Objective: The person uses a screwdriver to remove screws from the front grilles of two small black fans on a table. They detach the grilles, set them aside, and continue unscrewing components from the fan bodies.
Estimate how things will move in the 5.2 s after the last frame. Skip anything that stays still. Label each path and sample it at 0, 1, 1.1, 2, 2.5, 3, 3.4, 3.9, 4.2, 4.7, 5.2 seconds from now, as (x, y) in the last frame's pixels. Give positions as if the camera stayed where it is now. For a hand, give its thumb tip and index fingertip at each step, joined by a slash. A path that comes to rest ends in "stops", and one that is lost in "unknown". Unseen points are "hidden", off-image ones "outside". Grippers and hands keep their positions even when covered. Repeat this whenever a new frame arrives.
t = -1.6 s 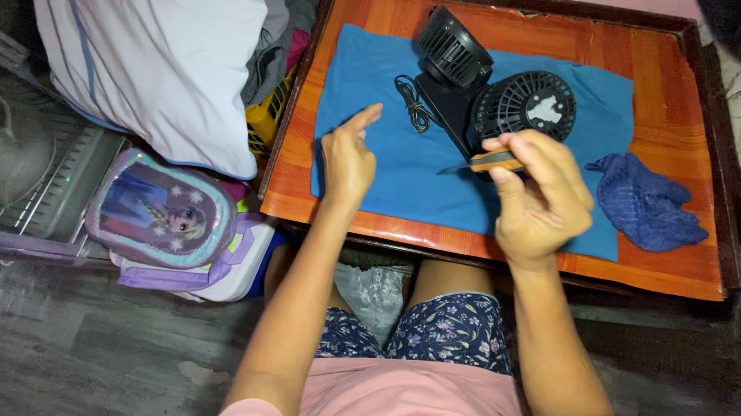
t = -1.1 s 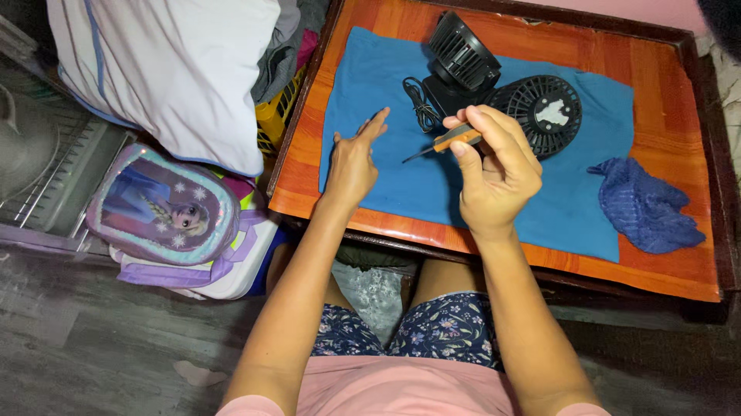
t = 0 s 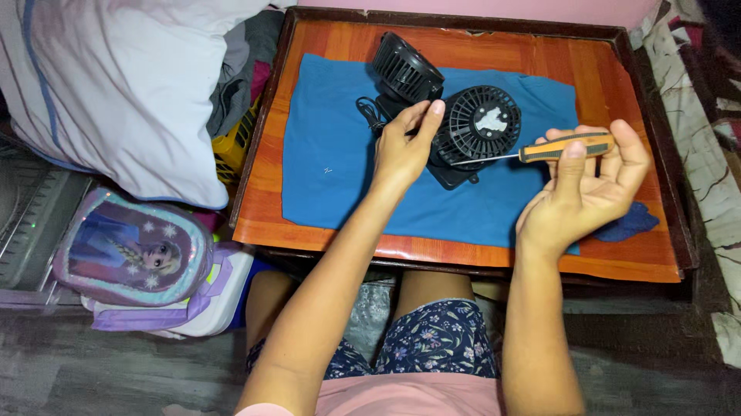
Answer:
orange and black screwdriver: (535, 153) (515, 185) (511, 184) (546, 191) (496, 194) (482, 200) stops
black dual-head fan: (443, 106) (444, 101) (441, 102) (443, 109) (443, 109) (440, 105) (444, 108) (441, 107) (434, 105) (431, 103) (429, 96)
left hand: (439, 108)/(428, 106) (478, 148)/(453, 104) (475, 154)/(457, 107) (495, 183)/(503, 172) (428, 120)/(422, 101) (426, 90)/(396, 28) (434, 100)/(408, 31) (416, 95)/(380, 47) (440, 153)/(424, 128) (441, 157)/(427, 106) (391, 141)/(409, 100)
right hand: (573, 141)/(615, 129) (498, 139)/(521, 115) (495, 148)/(514, 121) (524, 195)/(545, 177) (509, 215)/(486, 195) (461, 108)/(533, 52) (473, 131)/(503, 64) (487, 163)/(492, 94) (524, 140)/(535, 98) (460, 157)/(493, 111) (427, 169)/(452, 140)

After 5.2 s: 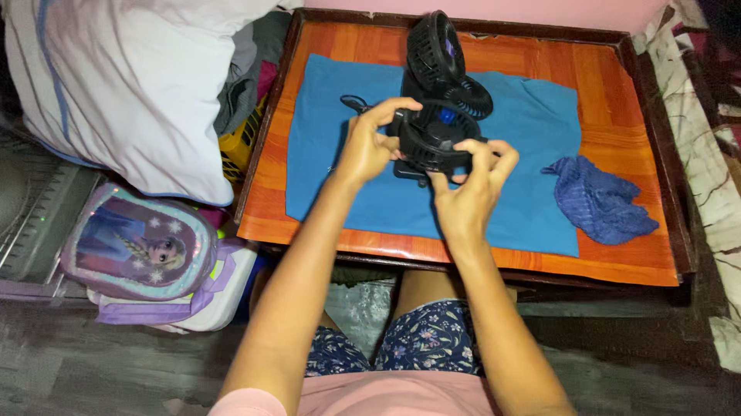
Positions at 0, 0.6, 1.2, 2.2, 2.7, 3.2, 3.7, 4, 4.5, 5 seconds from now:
black dual-head fan: (438, 104) (426, 91) (431, 95) (420, 102) (424, 97) (426, 103) stops
round black spiral fan grille: (469, 99) (469, 99) (469, 99) (469, 99) (469, 99) (469, 99) (499, 145) (457, 172) (305, 160) (308, 154)
left hand: (399, 147)/(418, 107) (402, 122)/(354, 109) (414, 134)/(387, 94) (374, 69)/(381, 57) (353, 77)/(399, 54) (368, 65)/(385, 37) (460, 180)/(475, 165) (457, 169)/(462, 157) (289, 139)/(282, 131) (306, 158)/(300, 140)
right hand: (434, 175)/(460, 147) (483, 50)/(494, 19) (468, 24)/(462, 24) (475, 51)/(470, 66) (478, 46)/(476, 66) (500, 81)/(524, 54) (481, 175)/(517, 103) (449, 208)/(474, 128) (310, 195)/(313, 128) (322, 170)/(324, 123)

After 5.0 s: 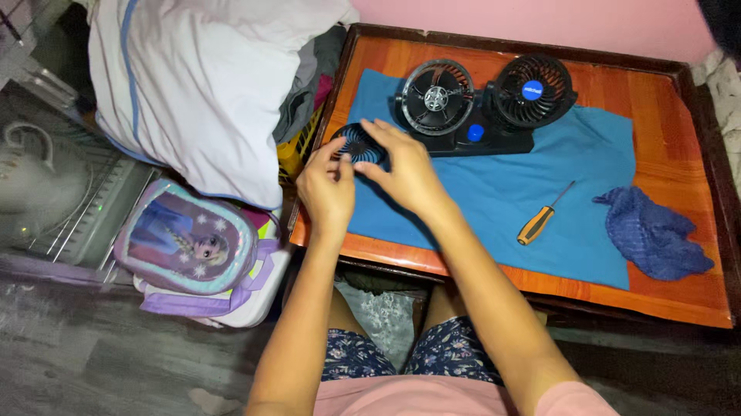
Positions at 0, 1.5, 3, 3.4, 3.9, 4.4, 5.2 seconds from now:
orange and black screwdriver: (543, 216) (543, 216) (555, 211) (629, 184) (588, 152) (566, 147) (543, 143)
black dual-head fan: (482, 106) (481, 123) (477, 127) (476, 127) (475, 122) stops
left hand: (348, 154)/(343, 136) (418, 125)/(419, 91) (500, 129)/(504, 139) (507, 132)/(508, 138) (511, 136)/(510, 140) (512, 137)/(509, 147) (512, 137)/(503, 144)
right hand: (363, 166)/(369, 120) (531, 138)/(548, 90) (541, 227)/(528, 212) (609, 185)/(691, 152) (569, 151)/(613, 117) (557, 145)/(587, 112) (524, 149)/(552, 115)

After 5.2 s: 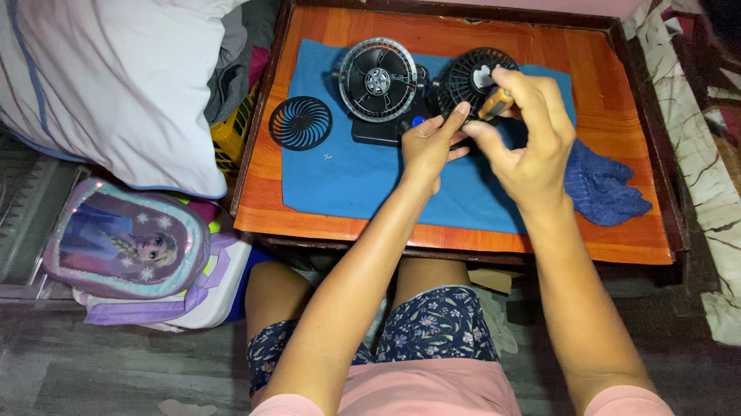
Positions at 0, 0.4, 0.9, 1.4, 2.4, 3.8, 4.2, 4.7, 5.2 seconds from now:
orange and black screwdriver: (493, 106) (498, 106) (505, 102) (511, 94) (508, 99) (514, 99) (512, 101) (512, 98) (511, 105)
right hand: (476, 119)/(501, 81) (492, 109)/(503, 72) (496, 111)/(517, 61) (494, 96)/(509, 64) (496, 103)/(520, 58) (503, 92)/(519, 60) (503, 94)/(526, 57) (510, 99)/(526, 58) (500, 106)/(514, 73)

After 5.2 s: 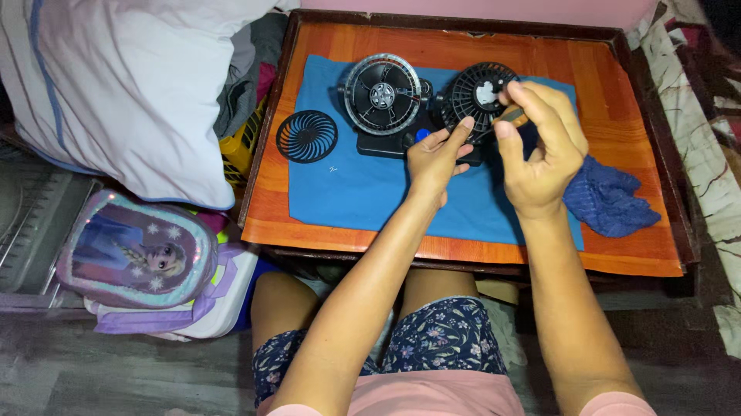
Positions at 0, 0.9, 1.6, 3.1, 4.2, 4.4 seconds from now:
left hand: (470, 124)/(465, 129) (471, 124)/(464, 130) (471, 124)/(466, 130) (466, 134)/(465, 139) (468, 148)/(470, 145) (468, 148)/(469, 145)
right hand: (499, 119)/(512, 88) (498, 117)/(514, 82) (512, 112)/(519, 75) (521, 109)/(539, 78) (519, 119)/(535, 94) (517, 121)/(531, 94)

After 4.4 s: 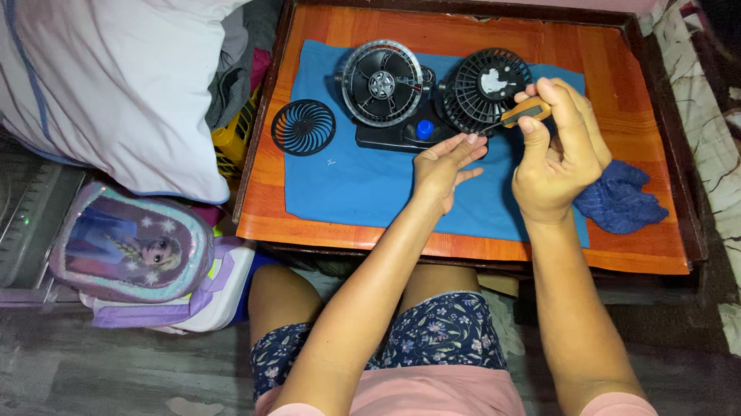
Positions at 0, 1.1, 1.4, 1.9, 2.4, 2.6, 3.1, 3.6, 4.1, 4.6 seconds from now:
orange and black screwdriver: (519, 114) (525, 126) (462, 151) (415, 163) (468, 151) (495, 146) (586, 139) (585, 120) (587, 125) (591, 127)
tiny silver screw: hidden (475, 143) (445, 147) (392, 155) (333, 163) (308, 166) stops
left hand: (472, 139)/(473, 136) (470, 147)/(476, 144) (393, 171)/(413, 160) (324, 175)/(342, 123) (318, 158)/(316, 126) (397, 174)/(405, 149) (454, 120)/(453, 132) (463, 126)/(462, 116) (464, 124)/(458, 116) (432, 104)/(443, 137)
right hand: (524, 110)/(540, 82) (537, 122)/(552, 95) (482, 149)/(495, 121) (423, 158)/(431, 130) (476, 146)/(512, 116) (515, 144)/(553, 131) (618, 139)/(669, 135) (616, 114)/(661, 110) (616, 118)/(660, 113) (621, 119)/(665, 114)

